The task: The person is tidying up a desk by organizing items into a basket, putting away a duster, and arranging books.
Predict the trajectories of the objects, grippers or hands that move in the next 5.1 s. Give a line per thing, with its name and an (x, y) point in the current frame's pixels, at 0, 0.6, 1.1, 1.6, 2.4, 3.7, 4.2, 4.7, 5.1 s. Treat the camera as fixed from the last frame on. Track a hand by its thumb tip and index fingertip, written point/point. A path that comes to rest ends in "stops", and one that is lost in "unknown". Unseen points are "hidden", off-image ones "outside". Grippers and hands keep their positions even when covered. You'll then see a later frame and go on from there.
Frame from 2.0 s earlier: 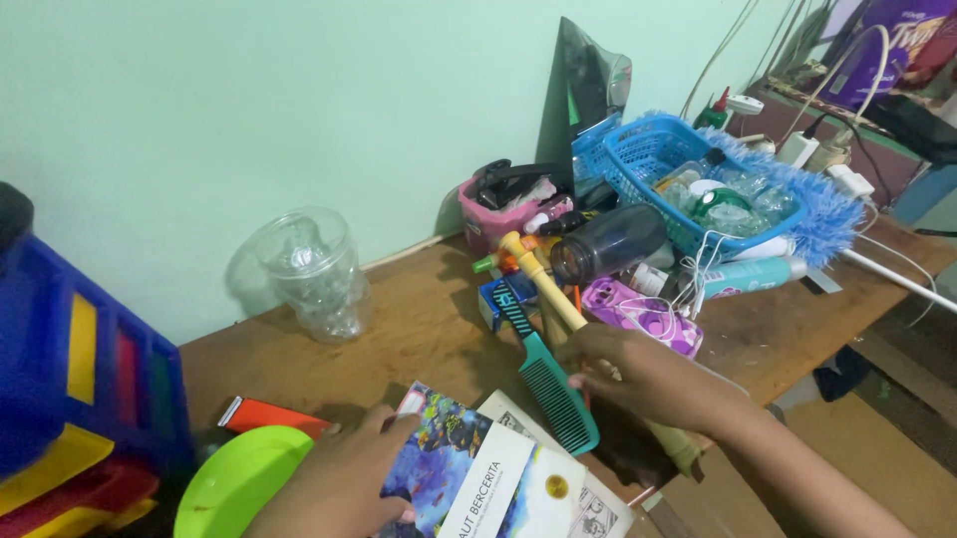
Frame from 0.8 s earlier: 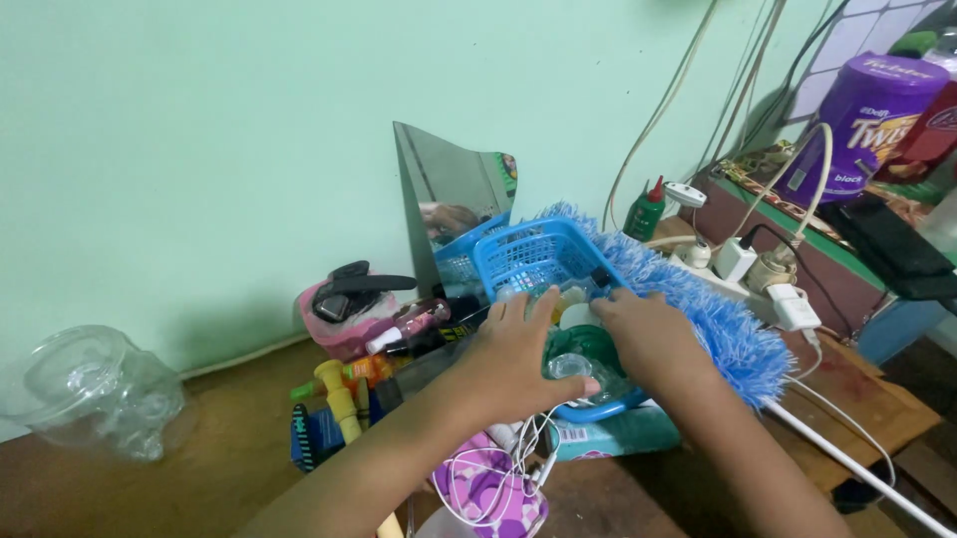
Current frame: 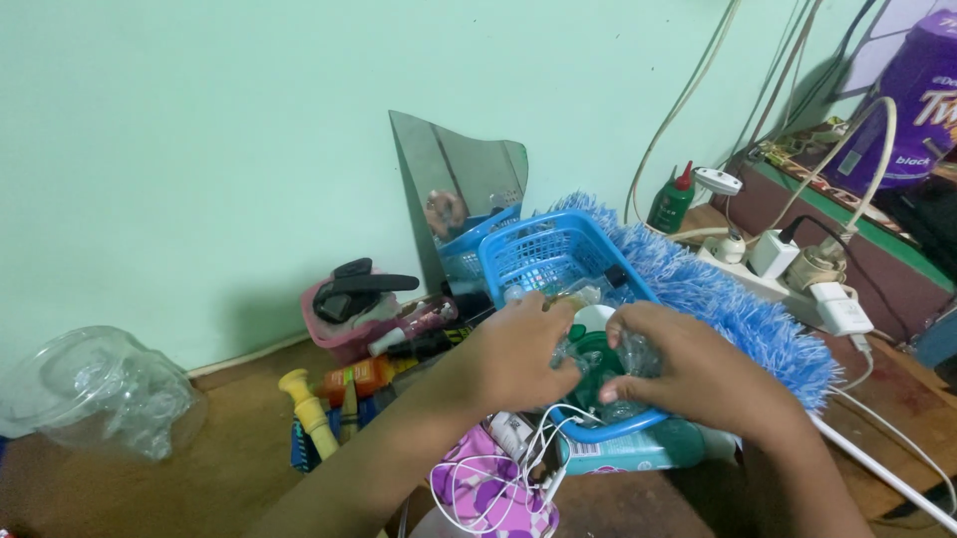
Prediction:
clear plastic cup: (105, 395) (105, 395) (105, 395) (105, 395) (105, 395) (110, 368) (96, 406) (71, 411) (121, 378)
small crumpled clear plastic wrap: (565, 350) (574, 342) (543, 266) (497, 276) (219, 435) hidden hidden hidden hidden
large crumpled clear plastic wrap: (636, 356) (655, 320) (693, 300) (631, 367) (621, 376) outside (8, 374) (17, 386) (56, 399)
dark green round lid: (595, 368) (595, 368) (603, 288) (562, 269) (562, 269) hidden hidden hidden hidden
left hand: (572, 368)/(562, 323) (582, 368)/(569, 327) (579, 287)/(579, 272) (513, 269)/(509, 264) (217, 429)/(236, 412) (15, 388)/outside outside outside outside
right hand: (593, 403)/(607, 342) (623, 347)/(631, 315) (660, 316)/(678, 276) (633, 395)/(584, 353) (623, 400)/(608, 383) outside (47, 374)/(29, 351) (8, 400)/outside (49, 437)/(34, 377)

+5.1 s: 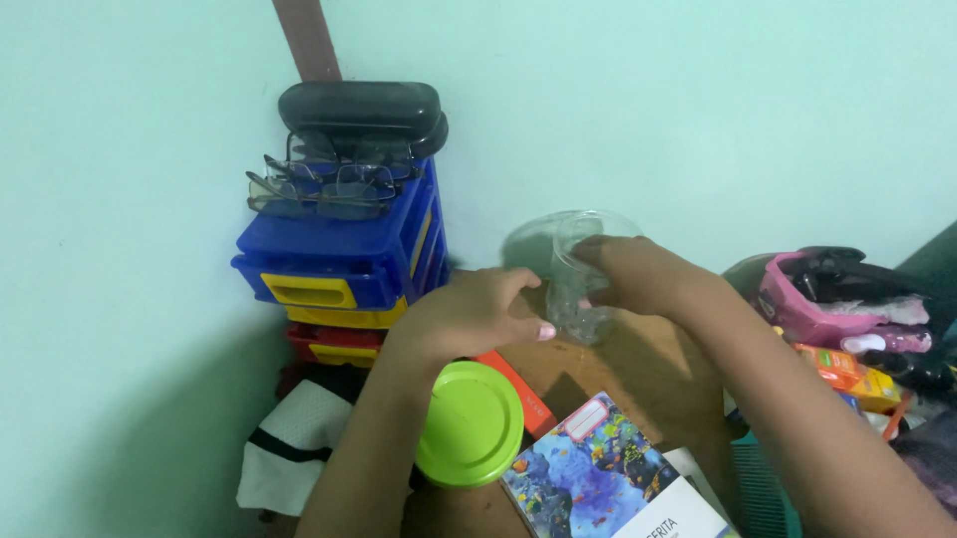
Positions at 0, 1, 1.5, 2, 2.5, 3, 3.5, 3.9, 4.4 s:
clear plastic cup: (586, 276) (564, 303) (600, 319) stops
jar with lime green lid: (464, 423) (464, 423) (464, 423) (464, 423) (482, 428) (499, 432) (575, 370) (607, 252) (678, 301)
large crumpled clear plastic wrap: (576, 276) (565, 306) (625, 318) stops
left hand: (548, 332)/(535, 283) (519, 336)/(489, 253) (544, 346)/(525, 280) (571, 372)/(561, 315) (542, 386)/(518, 354) (517, 398)/(513, 378) (540, 337)/(533, 320) (536, 233)/(560, 244) (554, 286)/(565, 311)
right hand: (580, 305)/(567, 252) (586, 311)/(573, 285) (791, 300)/(753, 251) (885, 347)/(831, 285) (849, 322)/(813, 279) (821, 336)/(792, 291) (727, 374)/(691, 324) (679, 353)/(675, 251) (721, 391)/(705, 282)

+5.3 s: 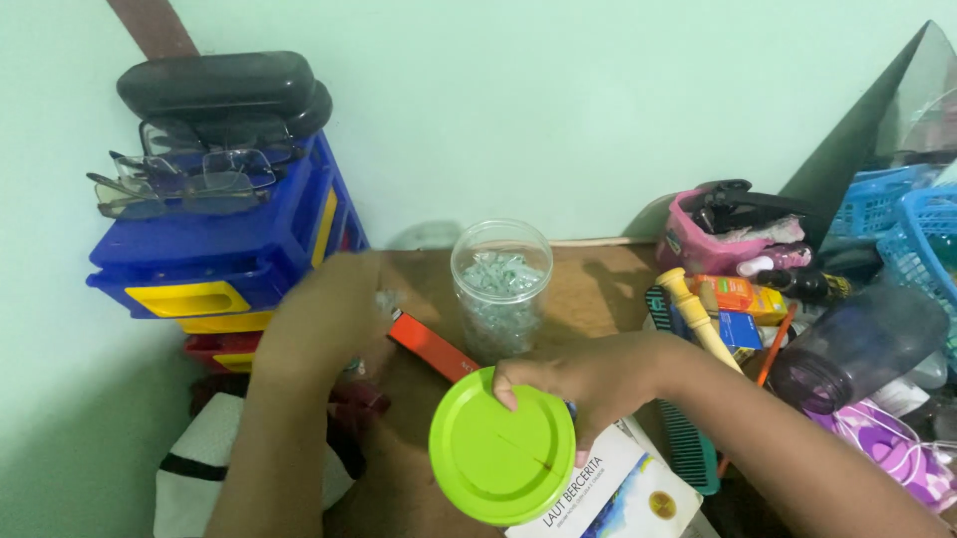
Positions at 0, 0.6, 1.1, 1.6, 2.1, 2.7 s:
clear plastic cup: (501, 287) (501, 287) (510, 301) (505, 308) (514, 311) (527, 315)
jar with lime green lid: (502, 445) (479, 449) (565, 186) (523, 212) (525, 218) (535, 219)
left hand: (387, 334)/(406, 297) (514, 281)/(512, 256) (499, 275)/(510, 207) (511, 293)/(486, 178) (511, 277)/(497, 197) (520, 292)/(502, 190)
right hand: (587, 468)/(516, 407) (557, 452)/(520, 402) (591, 260)/(637, 193) (568, 259)/(574, 199) (578, 259)/(571, 199) (587, 255)/(577, 194)

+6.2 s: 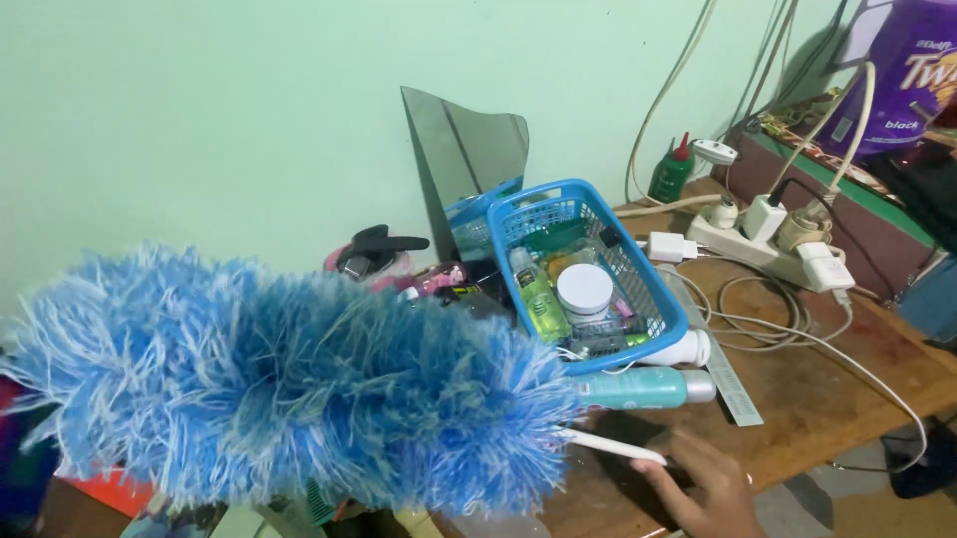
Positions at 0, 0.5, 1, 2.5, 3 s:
blue fluffy duster: (321, 386) (310, 441) (310, 441) (310, 441) (346, 420)
blue plastic basket: (583, 276) (583, 276) (681, 278) (648, 264) hidden
right hand: (644, 465)/(654, 452) (568, 434)/(585, 386) (714, 374)/(726, 353) (622, 423)/(611, 404) (601, 440)/(605, 424)

